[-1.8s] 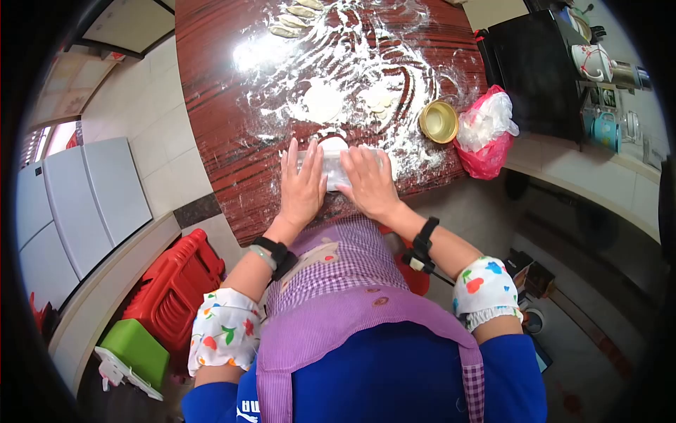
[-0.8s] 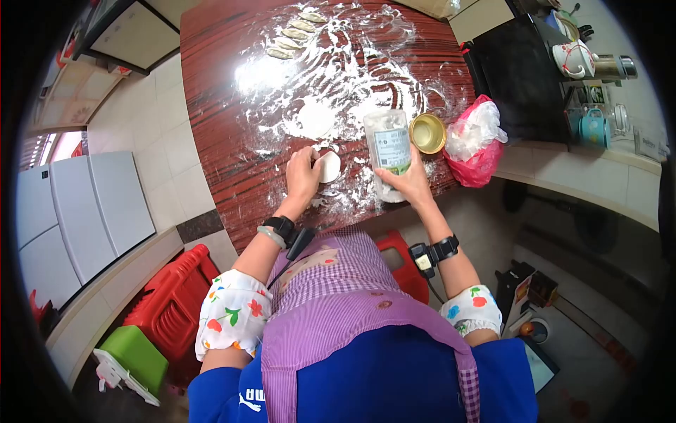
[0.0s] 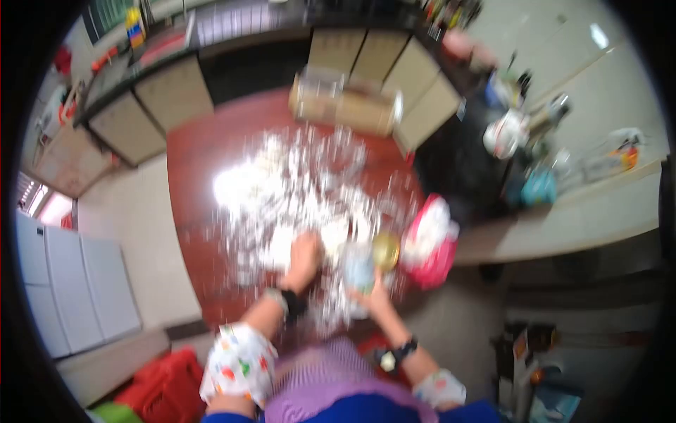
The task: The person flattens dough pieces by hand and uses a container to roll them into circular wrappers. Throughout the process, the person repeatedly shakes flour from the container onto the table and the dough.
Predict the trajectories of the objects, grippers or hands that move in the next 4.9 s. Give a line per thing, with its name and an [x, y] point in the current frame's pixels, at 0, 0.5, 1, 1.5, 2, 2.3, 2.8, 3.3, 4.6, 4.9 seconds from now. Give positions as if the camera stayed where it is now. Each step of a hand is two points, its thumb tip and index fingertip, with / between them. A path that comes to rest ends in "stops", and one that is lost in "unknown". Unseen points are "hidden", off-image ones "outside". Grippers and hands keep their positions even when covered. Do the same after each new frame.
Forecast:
clear plastic container with label: [359, 269] [355, 271] [354, 279] [315, 284] [292, 308] [294, 278] [294, 273] [331, 262] [350, 290] [353, 291]
small white dough piece: hidden hidden [309, 290] [292, 296] [291, 297] [291, 298] [292, 300] [293, 298] [297, 303] [310, 312]
left hand: [318, 249]/[316, 247] [316, 255]/[313, 253] [309, 295]/[304, 284] [295, 315]/[291, 296] [280, 296]/[277, 282] [278, 254]/[274, 241] [250, 254]/[242, 241] [291, 298]/[284, 293] [301, 301]/[299, 297] [303, 311]/[306, 311]
right hand: [345, 293]/[374, 265] [345, 290]/[367, 261] [343, 295]/[364, 267] [323, 306]/[335, 270] [296, 318]/[293, 295] [296, 271]/[304, 267] [293, 262]/[300, 252] [322, 285]/[343, 249] [343, 309]/[364, 279] [344, 308]/[364, 280]

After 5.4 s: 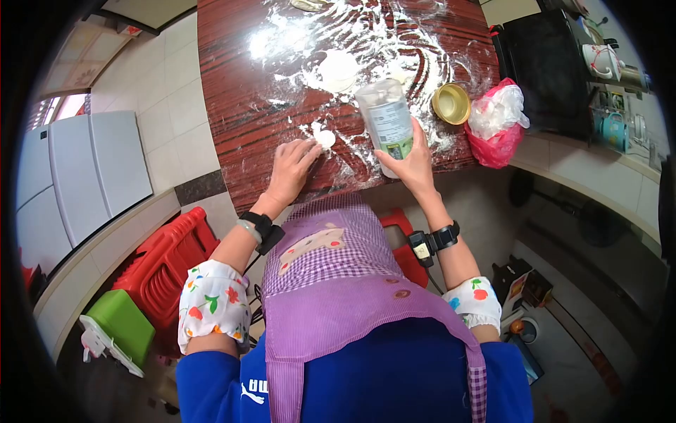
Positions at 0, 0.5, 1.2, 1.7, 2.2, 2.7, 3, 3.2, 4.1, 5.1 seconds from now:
clear plastic container with label: [388, 125] [327, 151] [327, 106] [330, 116] [371, 108] [394, 126] [367, 119] [352, 140] [355, 116] [410, 106]
small white dough piece: [325, 139] [325, 136] [325, 132] [320, 141] [318, 129] [346, 129] [346, 144] [346, 143] [344, 141] [351, 146]
left hand: [307, 162]/[320, 148] [312, 140]/[309, 118] [297, 70]/[286, 46] [297, 144]/[301, 140] [315, 131]/[306, 113] [343, 137]/[347, 133] [325, 159]/[328, 138] [280, 134]/[277, 116] [337, 80]/[328, 55] [350, 146]/[350, 133]
right hand: [377, 153]/[412, 115] [334, 165]/[327, 132] [332, 75]/[343, 71] [344, 144]/[340, 92] [360, 130]/[390, 93] [381, 144]/[410, 116] [370, 154]/[390, 107] [367, 165]/[366, 120] [365, 92]/[370, 80] [399, 133]/[430, 101]

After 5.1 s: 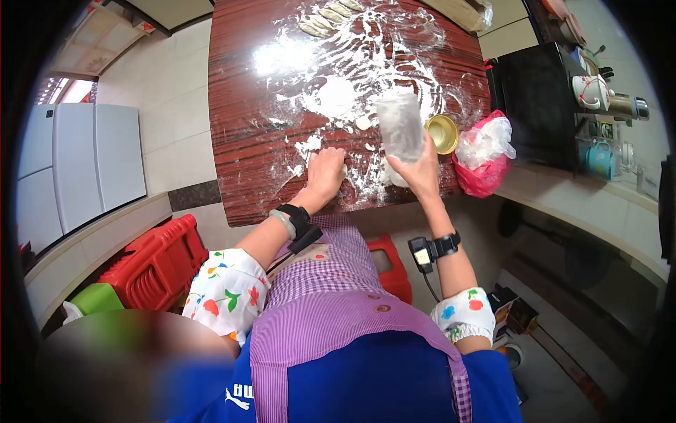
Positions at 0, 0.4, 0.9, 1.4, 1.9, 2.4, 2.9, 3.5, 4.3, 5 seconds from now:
clear plastic container with label: [400, 135] [390, 161] [313, 162] [302, 163] [295, 139] [381, 140] [373, 147] [348, 125] [318, 155] [326, 124]
small white dough piece: [342, 169] [309, 148] [304, 143] [298, 138] [296, 142] [304, 140] [309, 143] [317, 147] stops
left hand: [342, 170]/[342, 157] [298, 148]/[295, 147] [295, 148]/[288, 131] [289, 157]/[282, 140] [230, 130]/[228, 122] [302, 142]/[293, 135] [301, 143]/[296, 137] [306, 173]/[309, 151] [303, 141]/[299, 116] [300, 93]/[296, 70]
right hand: [388, 161]/[420, 131] [381, 179]/[415, 153] [320, 177]/[302, 145] [309, 174]/[311, 147] [306, 157]/[305, 113] [370, 169]/[390, 143] [364, 178]/[386, 151] [351, 166]/[377, 123] [325, 167]/[333, 142] [333, 101]/[344, 99]

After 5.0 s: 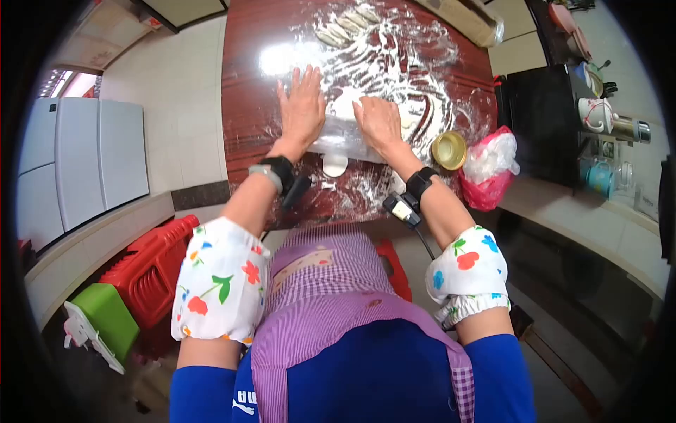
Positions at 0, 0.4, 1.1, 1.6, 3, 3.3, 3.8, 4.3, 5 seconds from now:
clear plastic container with label: [342, 137] [337, 144] [391, 164] [406, 177] [355, 160] [343, 185] [343, 188] [348, 150] [360, 148]
left hand: [317, 105]/[314, 81] [314, 178]/[311, 172] [339, 172]/[338, 170] [318, 166]/[317, 165] [312, 185]/[320, 167] [332, 161]/[332, 140] [334, 174]/[334, 148] [296, 143]/[296, 139] [318, 171]/[313, 164]
right hand: [350, 115]/[359, 113] [345, 169]/[350, 125] [379, 177]/[401, 152] [395, 188]/[412, 168] [360, 188]/[379, 146] [345, 199]/[351, 166] [346, 197]/[357, 169] [354, 173]/[362, 132] [362, 178]/[384, 137]

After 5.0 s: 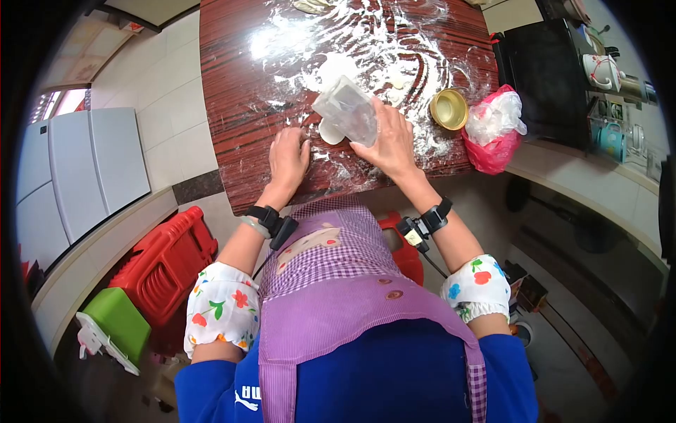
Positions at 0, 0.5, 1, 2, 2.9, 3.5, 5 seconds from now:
clear plastic container with label: [350, 112] [352, 114] [331, 146] [385, 101] [340, 124] [337, 118] [344, 130]
left hand: [308, 143]/[303, 136] [340, 163]/[338, 137] [318, 136]/[315, 114] [323, 154]/[333, 130] [333, 82]/[328, 59] [279, 105]/[280, 97] [332, 88]/[330, 64]
right hand: [356, 145]/[375, 99] [357, 144]/[377, 98] [346, 165]/[330, 128] [373, 117]/[400, 85] [347, 107]/[360, 101] [344, 128]/[354, 89] [350, 114]/[360, 102]

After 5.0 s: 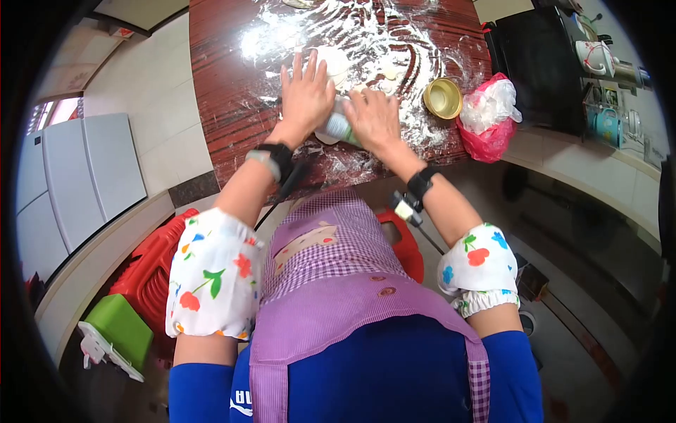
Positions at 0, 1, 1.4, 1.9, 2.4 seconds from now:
clear plastic container with label: [338, 123] [396, 101] [408, 132] [420, 131] [445, 143]
small white dough piece: [327, 133] [331, 126] [331, 124] [340, 69] hidden
small white dough piece: [360, 90] [360, 90] [360, 90] [360, 90] [352, 115]
left hand: [324, 81]/[321, 58] [321, 124]/[314, 112] [317, 119]/[316, 112] [342, 63]/[342, 52] [374, 146]/[379, 116]
right hand: [343, 106]/[353, 94] [382, 116]/[415, 88] [395, 145]/[421, 124] [407, 143]/[433, 125] [430, 152]/[457, 140]

